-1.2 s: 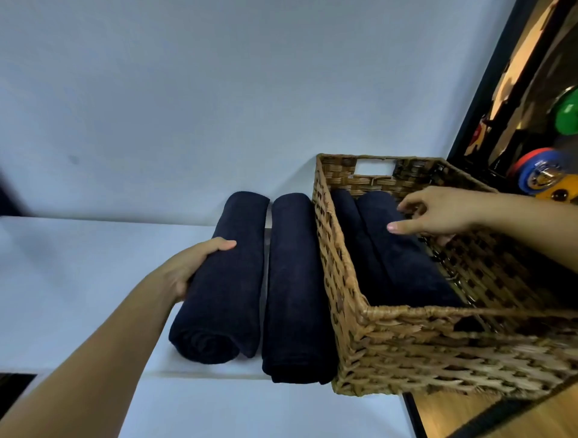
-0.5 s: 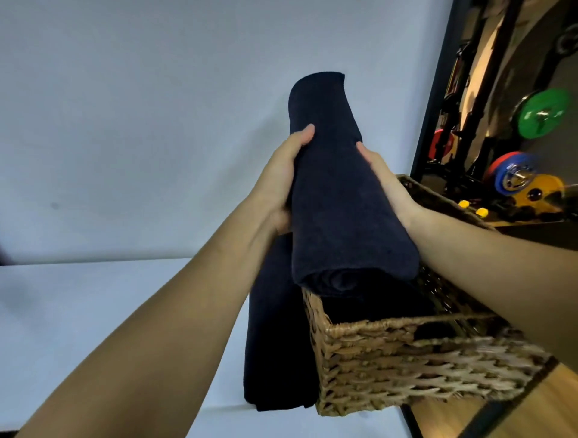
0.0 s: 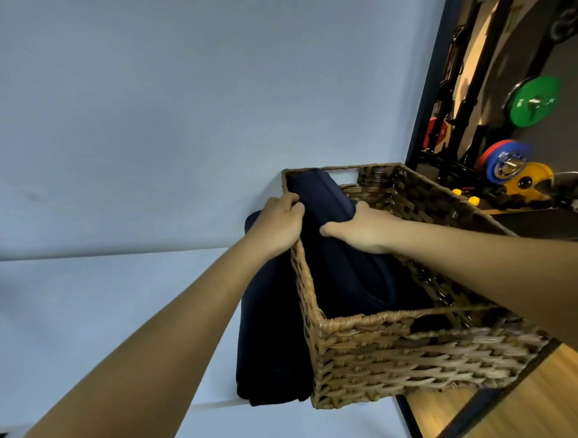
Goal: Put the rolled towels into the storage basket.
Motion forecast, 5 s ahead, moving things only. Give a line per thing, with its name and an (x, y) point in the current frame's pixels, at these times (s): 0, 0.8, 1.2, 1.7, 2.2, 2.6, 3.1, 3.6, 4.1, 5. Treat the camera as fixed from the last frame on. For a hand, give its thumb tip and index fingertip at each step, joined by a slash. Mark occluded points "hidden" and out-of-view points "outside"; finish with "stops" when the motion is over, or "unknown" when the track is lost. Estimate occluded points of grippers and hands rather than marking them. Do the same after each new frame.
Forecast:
rolled navy towel: (341, 244) (338, 256) (332, 268) (325, 252) (337, 252) stops
rolled navy towel: (271, 312) (271, 312) (271, 312) (271, 312) (269, 309) (263, 306) (253, 213) (434, 184) (413, 243) (382, 231)
left hand: (298, 201)/(303, 196) (293, 208)/(314, 194) (312, 192)/(316, 182) (321, 202)/(311, 189) (288, 269)/(263, 256) (282, 277)/(255, 257) (247, 182)/(274, 185) (359, 196)/(360, 195) (353, 220)/(358, 220) (346, 222)/(353, 192)
right hand: (315, 230)/(348, 213) (313, 253)/(321, 201) (316, 266)/(309, 204) (324, 310)/(314, 219) (320, 231)/(314, 220) (319, 219)/(316, 214) (264, 165)/(271, 179) (381, 149)/(393, 155) (372, 233)/(390, 196) (363, 259)/(371, 194)

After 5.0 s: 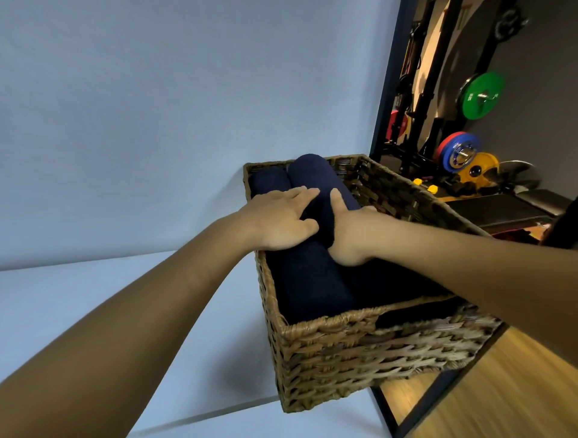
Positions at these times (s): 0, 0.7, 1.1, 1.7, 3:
rolled navy towel: (348, 226) (353, 237) (351, 238) (347, 236) (348, 231)
left hand: (312, 218)/(318, 186) (327, 185)/(325, 168) (329, 183)/(334, 171) (290, 196)/(293, 188) (331, 348)/(340, 279)
right hand: (331, 255)/(336, 187) (347, 260)/(353, 199) (336, 255)/(344, 221) (330, 210)/(332, 239) (373, 301)/(346, 237)

